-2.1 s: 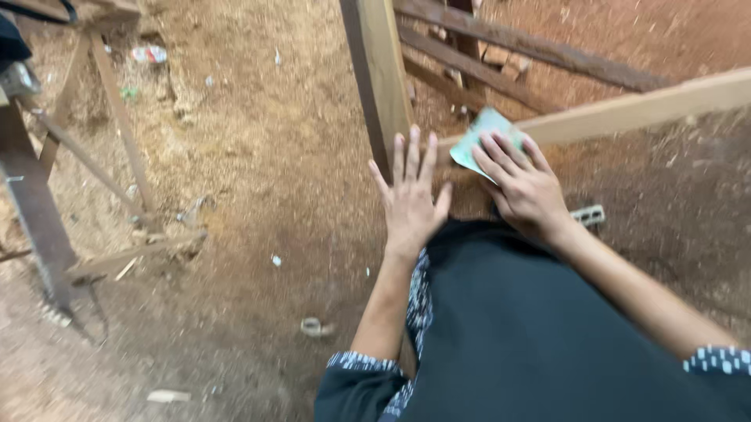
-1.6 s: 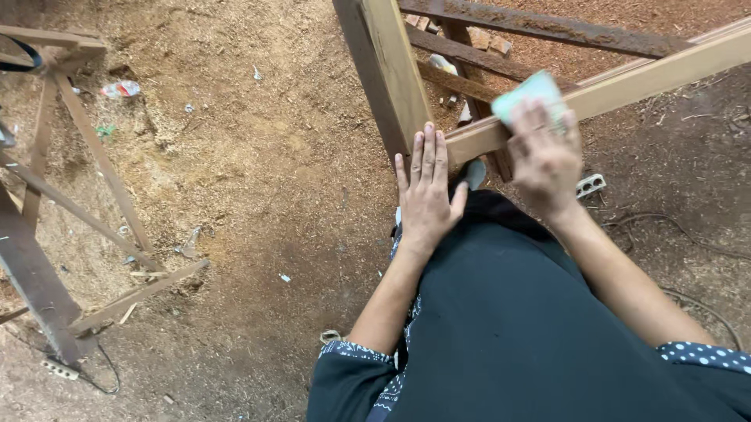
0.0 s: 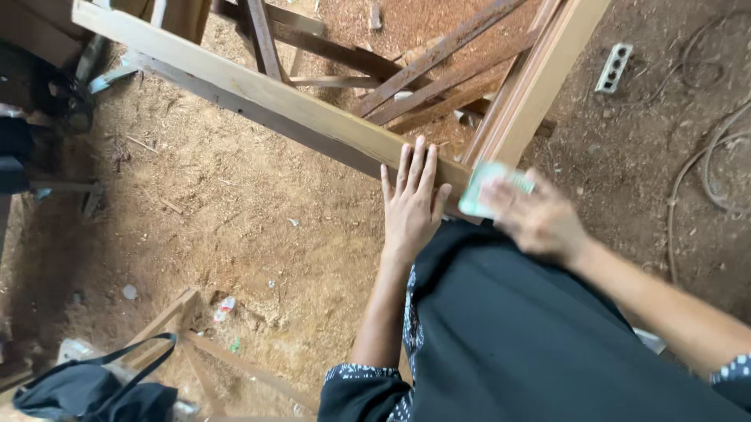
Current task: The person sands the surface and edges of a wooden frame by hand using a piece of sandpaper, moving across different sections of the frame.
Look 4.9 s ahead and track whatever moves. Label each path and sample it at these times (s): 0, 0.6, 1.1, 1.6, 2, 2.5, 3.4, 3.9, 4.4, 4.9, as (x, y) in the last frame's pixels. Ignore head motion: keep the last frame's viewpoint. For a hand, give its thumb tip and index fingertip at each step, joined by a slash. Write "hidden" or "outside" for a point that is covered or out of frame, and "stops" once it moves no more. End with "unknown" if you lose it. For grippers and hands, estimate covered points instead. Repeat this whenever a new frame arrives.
green sandpaper piece: (493, 191) (482, 174) (501, 184) (480, 191) (435, 175) (491, 183) (435, 135) (376, 129) (360, 141) (413, 156)
left hand: (449, 182)/(432, 144) (419, 165)/(422, 132) (393, 183)/(411, 141) (394, 186)/(410, 141) (381, 195)/(390, 144) (373, 188)/(380, 139) (343, 165)/(346, 111) (298, 154)/(306, 96) stops
right hand: (497, 216)/(481, 196) (465, 209)/(467, 180) (474, 196)/(489, 173) (443, 200)/(462, 184) (416, 189)/(430, 169) (459, 193)/(472, 170) (395, 153)/(412, 131) (342, 148)/(350, 124) (337, 157)/(344, 134) (381, 167)/(397, 144)

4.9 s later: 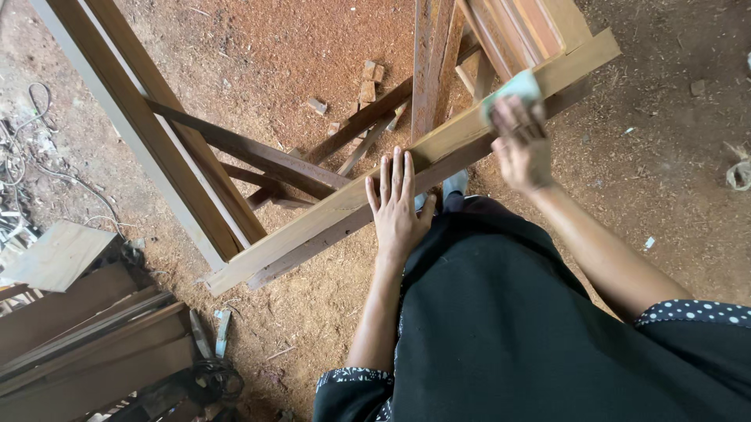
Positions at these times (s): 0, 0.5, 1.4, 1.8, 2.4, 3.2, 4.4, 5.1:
green sandpaper piece: (513, 100) (486, 108) (519, 82) (544, 76) (565, 57) (588, 54) (416, 138) (413, 146)
left hand: (434, 198)/(405, 154) (437, 189)/(406, 147) (439, 197)/(408, 153) (435, 202)/(406, 157) (439, 193)/(409, 149) (464, 171)/(417, 146) (384, 229)/(357, 186) (378, 227)/(354, 186)
right hand: (497, 136)/(491, 108) (472, 153)/(470, 123) (492, 117)/(491, 90) (524, 109)/(524, 82) (534, 90)/(533, 65) (551, 96)/(555, 62) (409, 169)/(401, 151) (411, 167)/(404, 150)

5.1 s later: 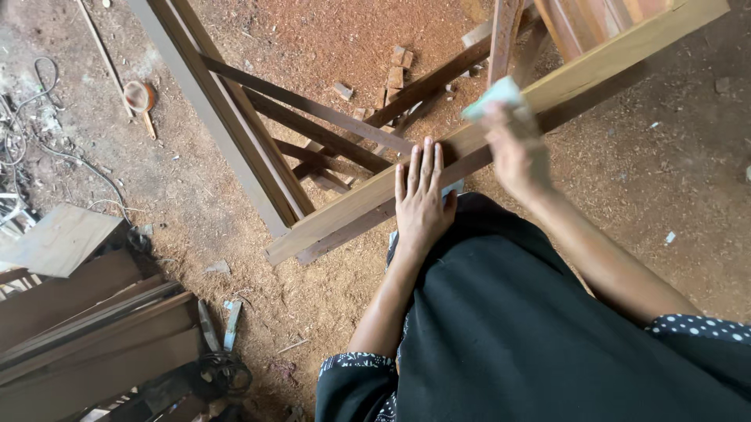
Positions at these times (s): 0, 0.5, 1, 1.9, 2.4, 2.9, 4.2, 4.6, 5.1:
green sandpaper piece: (498, 104) (482, 119) (551, 74) (506, 111) (458, 138) (532, 79) (454, 132) (455, 125) (433, 133)
left hand: (452, 193)/(434, 145) (455, 192)/(431, 146) (456, 189)/(431, 145) (445, 190)/(420, 148) (440, 188)/(414, 143) (437, 184)/(411, 145) (442, 188)/(410, 147) (429, 197)/(393, 159) (414, 204)/(367, 175)
right hand: (493, 128)/(487, 108) (481, 142)/(477, 127) (535, 101)/(530, 73) (490, 153)/(490, 122) (460, 173)/(450, 146) (513, 113)/(508, 91) (460, 166)/(452, 145) (436, 149)/(425, 135) (436, 162)/(428, 146)

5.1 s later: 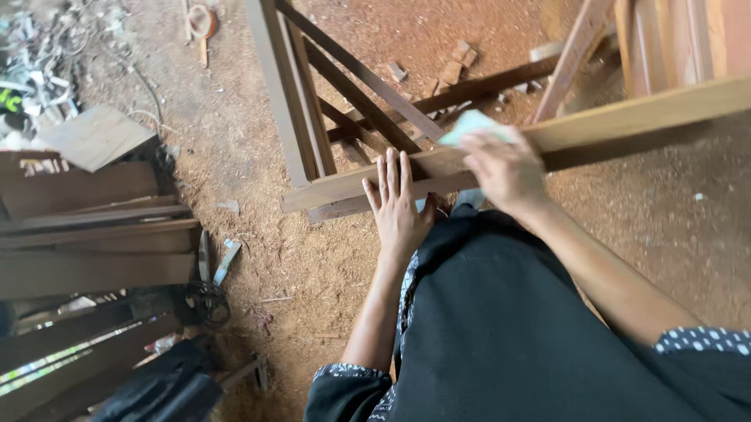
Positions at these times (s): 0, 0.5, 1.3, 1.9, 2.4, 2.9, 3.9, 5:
green sandpaper piece: (475, 131) (478, 135) (450, 143) (482, 134) (433, 157) (489, 132) (486, 139) (465, 150)
left hand: (434, 195)/(399, 153) (424, 203)/(395, 160) (399, 220)/(384, 172) (401, 212)/(388, 164) (405, 215)/(391, 164) (406, 213)/(387, 164) (408, 218)/(388, 167) (413, 215)/(393, 161)
right hand: (469, 160)/(466, 143) (459, 172)/(457, 150) (440, 169)/(437, 149) (465, 161)/(466, 136) (433, 176)/(435, 155) (468, 161)/(467, 151) (464, 164)/(464, 146) (453, 177)/(458, 154)

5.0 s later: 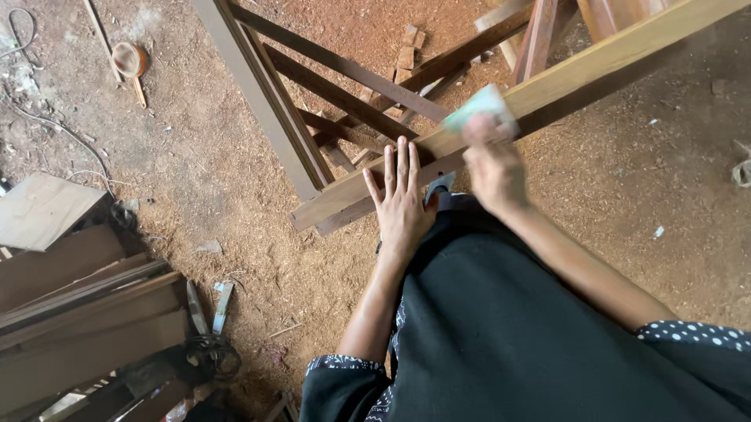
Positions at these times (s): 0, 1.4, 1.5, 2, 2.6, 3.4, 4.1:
green sandpaper piece: (481, 115) (521, 96) (462, 139) (525, 91) (492, 112) (459, 143) (441, 143)
left hand: (438, 197)/(408, 145) (440, 205)/(412, 148) (440, 210)/(412, 149) (443, 200)/(411, 146) (439, 195)/(415, 143) (436, 196)/(415, 143) (401, 201)/(371, 164)
right hand: (475, 146)/(474, 122) (504, 130)/(504, 107) (463, 158)/(454, 142) (523, 113)/(523, 83) (478, 151)/(479, 125) (460, 164)/(456, 144) (441, 172)/(438, 148)

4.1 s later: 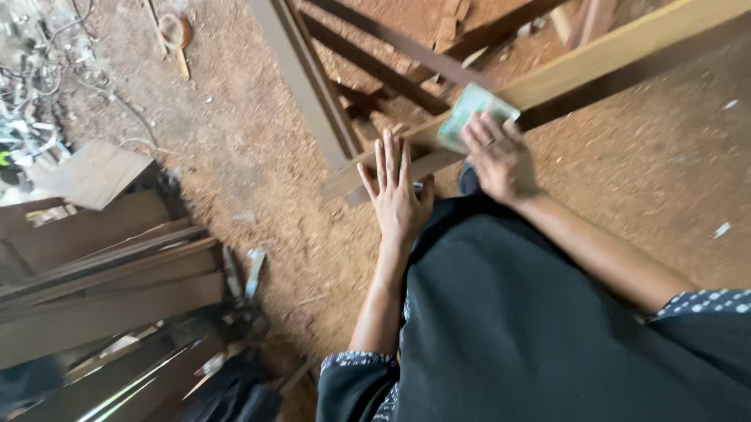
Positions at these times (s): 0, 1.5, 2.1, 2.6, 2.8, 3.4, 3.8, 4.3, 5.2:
green sandpaper piece: (476, 118) (435, 142) (465, 108) (412, 143) (452, 117) (395, 153) (399, 148) (461, 98) (380, 154)
left hand: (431, 179)/(401, 139) (410, 199)/(382, 155) (410, 200)/(383, 156) (406, 197)/(372, 155) (394, 195)/(356, 158) (384, 200)/(343, 166) (388, 202)/(346, 166) (390, 195)/(347, 164) (348, 213)/(326, 159)
right hand: (475, 149)/(473, 124) (435, 170)/(431, 150) (455, 147)/(453, 124) (414, 171)/(414, 157) (438, 148)/(439, 129) (397, 179)/(393, 159) (397, 177)/(391, 156) (448, 145)/(444, 122) (371, 189)/(369, 171)

